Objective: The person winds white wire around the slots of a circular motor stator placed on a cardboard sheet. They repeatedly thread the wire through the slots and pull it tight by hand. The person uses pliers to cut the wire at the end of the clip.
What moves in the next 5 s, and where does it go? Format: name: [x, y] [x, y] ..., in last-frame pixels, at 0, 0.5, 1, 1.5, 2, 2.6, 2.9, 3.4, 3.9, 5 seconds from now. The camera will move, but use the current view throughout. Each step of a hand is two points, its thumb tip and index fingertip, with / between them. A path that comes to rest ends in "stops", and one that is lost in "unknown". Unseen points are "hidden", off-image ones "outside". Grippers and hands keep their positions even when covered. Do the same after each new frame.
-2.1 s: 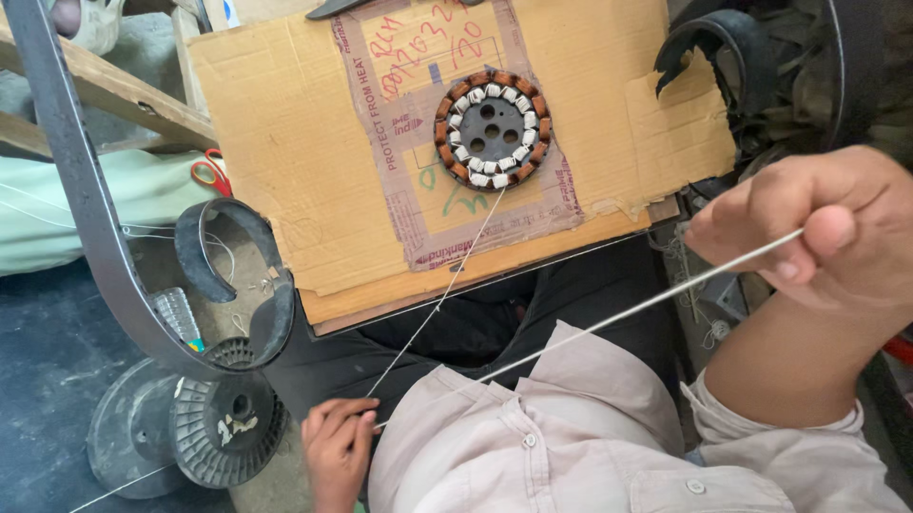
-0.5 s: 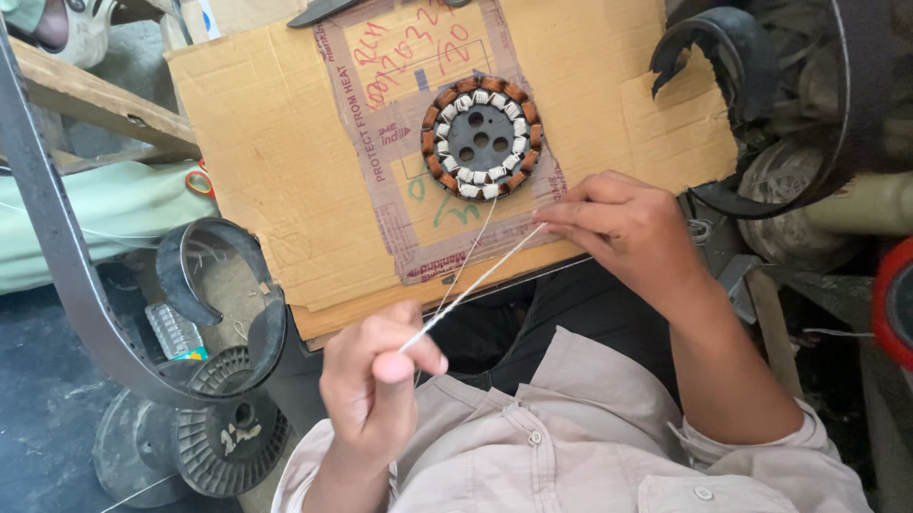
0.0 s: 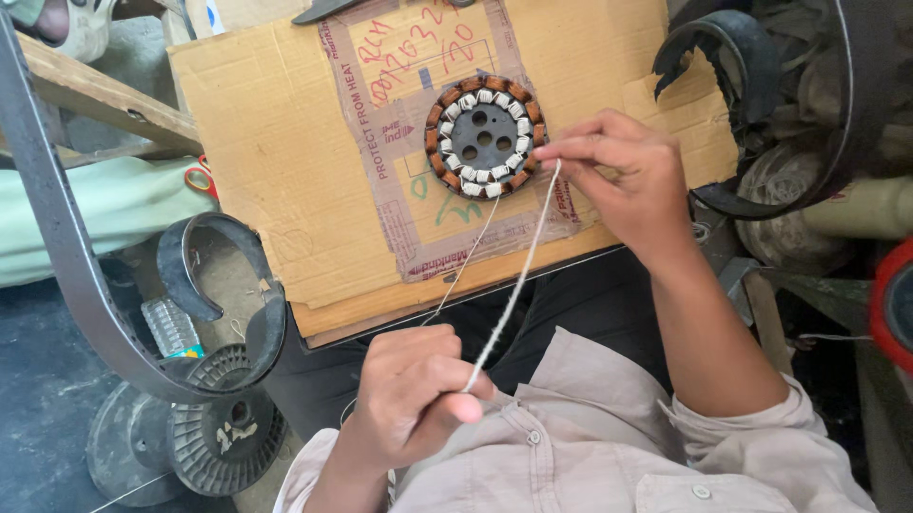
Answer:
white winding wire: [516, 285] [481, 239] [471, 203] [478, 207] [490, 218] [486, 220] [475, 240] [483, 224] [485, 223] [482, 217]
left hand: [489, 411]/[479, 384] [401, 257]/[408, 266] [413, 228]/[417, 245] [409, 227]/[416, 246] [478, 263]/[449, 259] [459, 258]/[436, 268] [376, 226]/[340, 216] [474, 254]/[463, 245] [469, 255]/[456, 249] [460, 246]/[448, 243]
right hand: [558, 164]/[545, 146] [518, 159]/[529, 152] [533, 169]/[535, 160] [538, 170]/[538, 163] [528, 177]/[541, 171] [530, 182]/[545, 178] [524, 181]/[537, 176] [524, 186]/[538, 186] [540, 168]/[531, 158] [519, 159]/[493, 140]

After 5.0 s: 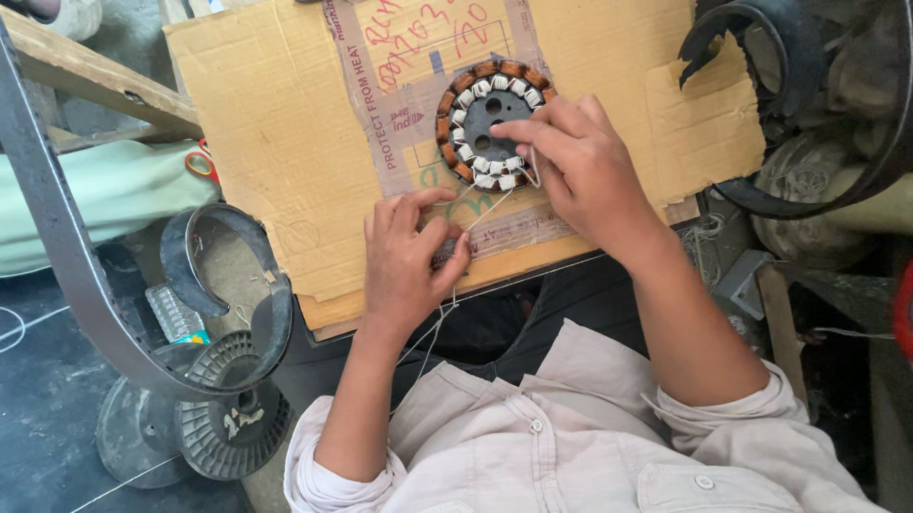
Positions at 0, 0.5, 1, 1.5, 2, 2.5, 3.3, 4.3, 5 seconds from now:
white winding wire: [488, 212] [487, 209] [486, 208] [486, 212] [488, 210] [486, 211] [486, 214] [485, 239] [508, 216]
left hand: [465, 242]/[452, 239] [463, 241]/[446, 240] [461, 239]/[449, 240] [463, 241]/[446, 238] [464, 244]/[449, 239] [464, 247]/[447, 243] [465, 250]/[450, 247] [521, 115]/[568, 90] [536, 307]/[507, 231]
right hand: [528, 152]/[501, 132] [544, 165]/[559, 133] [540, 152]/[555, 148] [522, 164]/[520, 147] [530, 197]/[546, 183] [512, 215]/[529, 207] [509, 215]/[527, 219] [521, 341]/[537, 340] [545, 270]/[554, 259]

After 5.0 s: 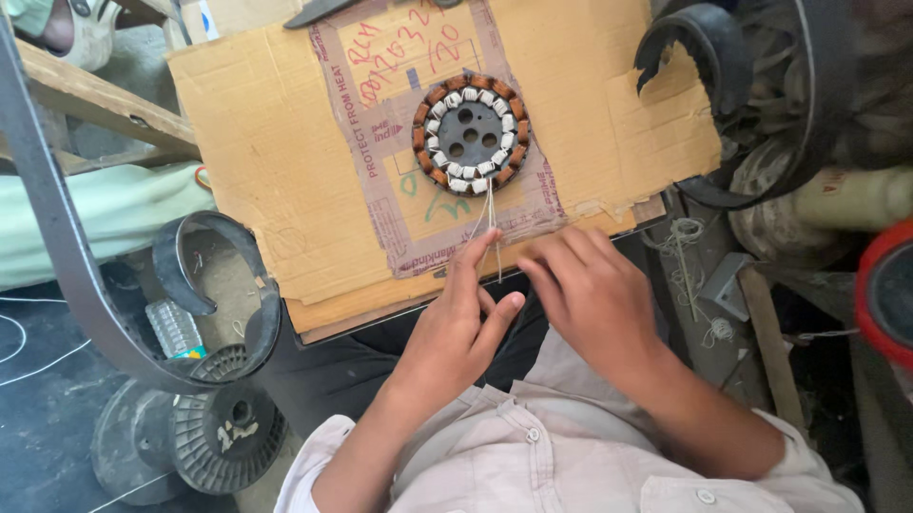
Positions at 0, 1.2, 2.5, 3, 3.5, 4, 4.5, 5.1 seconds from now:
white winding wire: [491, 217] [495, 238] [511, 235] [492, 233] [488, 285] [484, 284] [485, 282] [491, 317]
left hand: [519, 302]/[490, 231] [523, 321]/[480, 246] [520, 269]/[496, 205] [506, 240]/[484, 198] [490, 219]/[486, 195] [491, 194]/[486, 183] [490, 199]/[487, 179] [492, 283]/[513, 264]
right hand: [528, 269]/[536, 257] [494, 345]/[504, 338] [509, 257]/[519, 244] [484, 385]/[497, 377] [487, 403]/[504, 394] [481, 402]/[495, 393] [482, 409]/[498, 398] [512, 412]/[519, 402]

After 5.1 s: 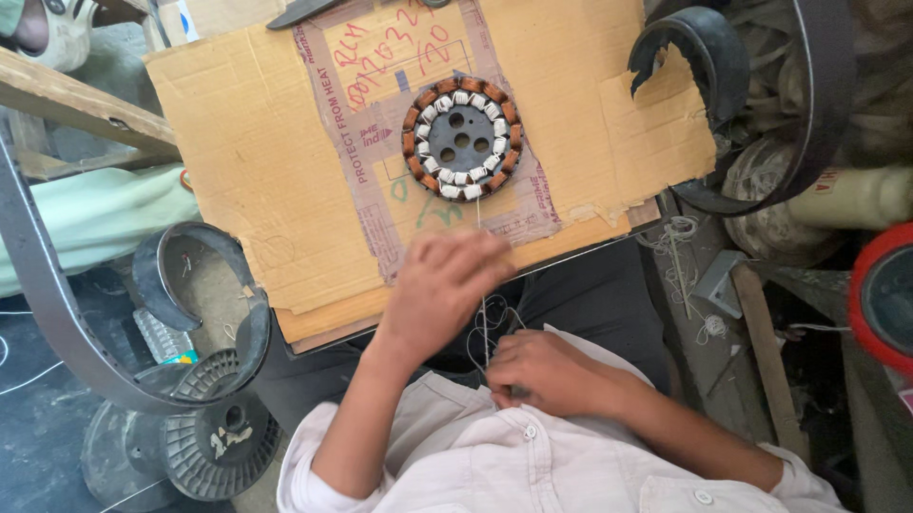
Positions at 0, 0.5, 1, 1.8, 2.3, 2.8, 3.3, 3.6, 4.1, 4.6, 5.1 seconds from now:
white winding wire: [484, 316] [470, 290] [483, 389] [535, 316] [454, 283] [430, 286] [463, 266] [470, 251] [486, 210] stops
left hand: [484, 282]/[505, 262] [491, 370]/[478, 355] [441, 414]/[431, 402] [533, 369]/[507, 304] [324, 309]/[373, 303] [253, 358]/[302, 329] [382, 325]/[374, 321] [436, 274]/[393, 236] [489, 248]/[467, 230] [481, 234]/[466, 223] [471, 232]/[463, 234]
right hand: [506, 410]/[513, 400] [581, 393]/[604, 387] [732, 282]/[711, 307] [605, 341]/[549, 330] [586, 292]/[568, 281] [585, 275]/[577, 254] [513, 161]/[532, 151] [493, 170]/[521, 169] [505, 166]/[528, 162] [506, 173]/[537, 178] [509, 170]/[537, 176]

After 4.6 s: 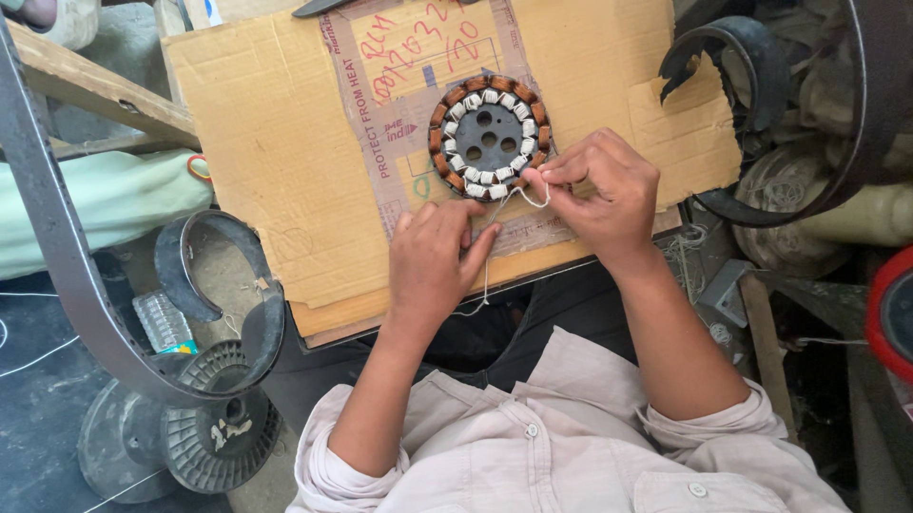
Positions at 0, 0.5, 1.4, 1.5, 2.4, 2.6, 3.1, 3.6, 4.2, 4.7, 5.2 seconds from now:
white winding wire: [505, 202] [500, 204] [496, 207] [495, 209] [496, 210] [503, 214] [487, 211] [486, 209] [483, 211] [492, 220] [486, 293]
left hand: [496, 231]/[482, 219] [487, 228]/[479, 231] [484, 236]/[472, 230] [485, 240]/[470, 236] [483, 242]/[460, 241] [479, 242]/[461, 239] [472, 238]/[460, 230] [472, 238]/[464, 228] [472, 238]/[466, 230] [467, 243]/[465, 232] [540, 176]/[541, 169]
right hand: [527, 170]/[560, 177] [530, 167]/[559, 174] [526, 173]/[554, 185] [527, 174]/[554, 187] [528, 195]/[548, 197] [524, 177]/[543, 167] [509, 164]/[505, 144] [535, 166]/[539, 129] [507, 210]/[519, 211] [497, 243]/[515, 247] [514, 269]/[533, 276]

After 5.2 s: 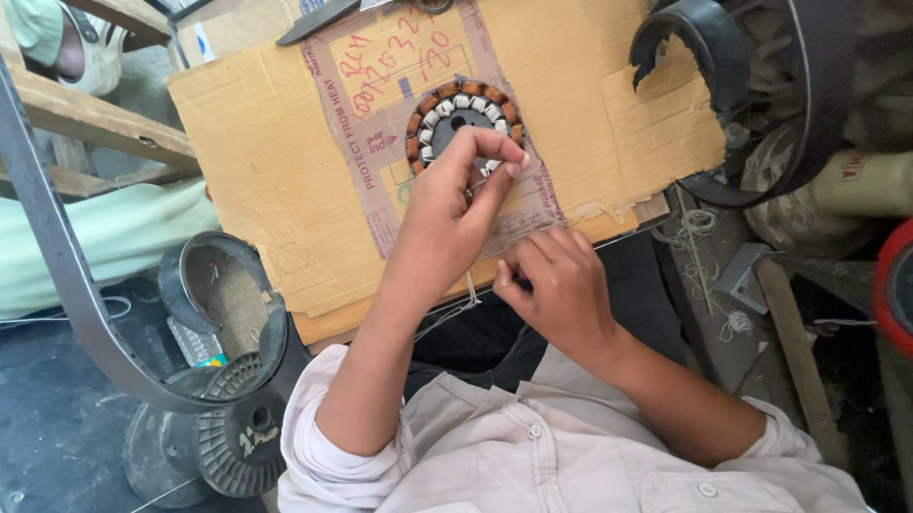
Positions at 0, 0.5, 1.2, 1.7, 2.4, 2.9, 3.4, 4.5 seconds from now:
white winding wire: [471, 289] [490, 248] [488, 245] [485, 252] [491, 252] [486, 257] [496, 226] [502, 315]
left hand: [509, 169]/[510, 163] [477, 250]/[480, 221] [515, 302]/[451, 230] [483, 307]/[447, 237] [506, 316]/[461, 241] [500, 291]/[455, 220] [500, 259]/[464, 188] [493, 201]/[492, 183]
right hand: [501, 265]/[519, 270] [528, 380]/[530, 365] [501, 294]/[512, 287] [497, 238]/[511, 227] [517, 243]/[532, 234] [516, 376]/[527, 365] [492, 261]/[501, 249] [486, 274]/[503, 253]

